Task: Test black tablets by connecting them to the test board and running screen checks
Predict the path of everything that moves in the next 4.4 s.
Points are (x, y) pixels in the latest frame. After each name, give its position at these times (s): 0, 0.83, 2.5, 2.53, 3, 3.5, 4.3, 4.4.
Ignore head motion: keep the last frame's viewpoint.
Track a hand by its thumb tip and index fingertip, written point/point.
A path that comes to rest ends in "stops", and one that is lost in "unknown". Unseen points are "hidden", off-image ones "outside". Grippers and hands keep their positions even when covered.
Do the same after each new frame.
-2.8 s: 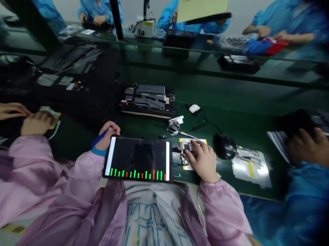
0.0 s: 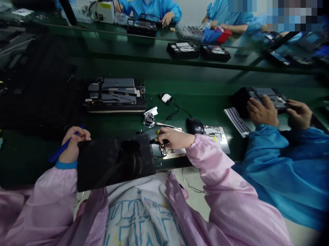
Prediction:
black tablet: (116, 163) (115, 161) (115, 161) (115, 161) (111, 175) (119, 163) stops
blue pen: (64, 148) (63, 147) (67, 146) (66, 148) (18, 195) (76, 202) (87, 188) (115, 180)
left hand: (75, 135)/(82, 133) (75, 134)/(82, 133) (87, 136)/(80, 135) (86, 138)/(77, 136) (64, 174)/(38, 180) (91, 186)/(82, 192) (121, 171)/(120, 177) (137, 172)/(133, 174)
right hand: (166, 147)/(161, 145) (166, 145)/(162, 144) (168, 144)/(161, 139) (168, 144)/(160, 139) (152, 167)/(153, 166) (156, 156)/(146, 155) (151, 150)/(147, 153) (154, 132)/(152, 135)

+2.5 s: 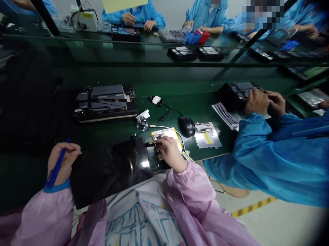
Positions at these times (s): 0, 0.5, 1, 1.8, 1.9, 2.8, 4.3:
black tablet: (112, 171) (108, 186) (116, 172) (115, 171) (115, 171) (115, 171) (101, 79)
blue pen: (58, 165) (7, 225) (74, 221) (84, 204) (113, 191) (116, 184) (57, 162)
left hand: (79, 151)/(70, 150) (57, 193)/(29, 205) (89, 200)/(80, 209) (118, 181)/(118, 187) (134, 179)/(131, 181) (138, 174)/(128, 181) (69, 153)/(68, 162)
right hand: (163, 146)/(155, 142) (149, 172)/(150, 170) (153, 160)/(142, 160) (146, 155)/(143, 158) (148, 137)/(146, 140) (140, 178)/(136, 177) (122, 76)/(126, 76)

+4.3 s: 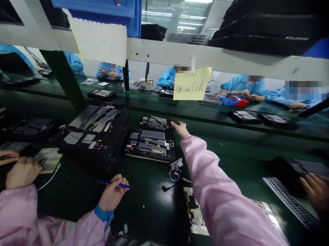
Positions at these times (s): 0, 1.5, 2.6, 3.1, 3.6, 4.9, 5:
black tablet: (150, 143) (147, 221) (146, 210) (155, 245) (153, 221) (147, 215) (147, 215)
blue pen: (113, 184) (98, 235) hidden hidden (101, 232) (188, 207) (189, 208)
left hand: (124, 180)/(118, 186) (117, 213)/(113, 213) unknown
right hand: (171, 124)/(173, 124) (164, 228)/(171, 202) outside (210, 198)/(178, 203) (186, 234)/(183, 224) (209, 207)/(203, 201) (206, 209)/(201, 203)

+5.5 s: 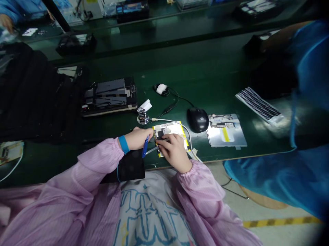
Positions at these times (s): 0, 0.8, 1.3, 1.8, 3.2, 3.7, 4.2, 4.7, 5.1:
blue pen: (145, 146) (153, 145) (149, 150) (150, 147) (150, 145) (149, 145) (150, 145) (152, 146) (153, 145)

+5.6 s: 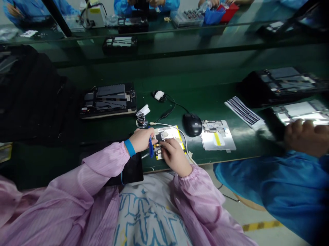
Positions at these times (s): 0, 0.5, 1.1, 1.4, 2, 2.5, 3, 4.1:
blue pen: (151, 147) (155, 159) (149, 154) (149, 159) (152, 151) (153, 151) (154, 152) (75, 160)
left hand: (155, 139)/(151, 138) (158, 150)/(158, 150) (159, 149)/(155, 150) (153, 149)/(151, 151) (152, 143)/(154, 146) (153, 143)/(155, 145) (152, 144)/(155, 145) (83, 152)/(74, 155)
right hand: (163, 148)/(157, 143) (160, 144)/(159, 144) (164, 146)/(163, 146) (161, 149)/(161, 148) (162, 149)/(157, 145) (163, 150)/(158, 146) (163, 151)/(156, 145) (162, 140)/(161, 132)

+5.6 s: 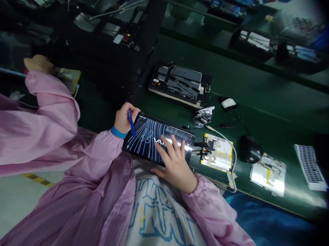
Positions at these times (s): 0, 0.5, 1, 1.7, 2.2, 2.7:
blue pen: (132, 122) (131, 123) (122, 122) (117, 117) stops
clear protective film: hidden hidden hidden hidden (161, 139) (187, 171)
right hand: (153, 165)/(156, 143) (151, 162)/(142, 149) (152, 163)/(146, 144) (147, 119)/(145, 109) (154, 128)/(151, 130) (209, 155)/(210, 157)

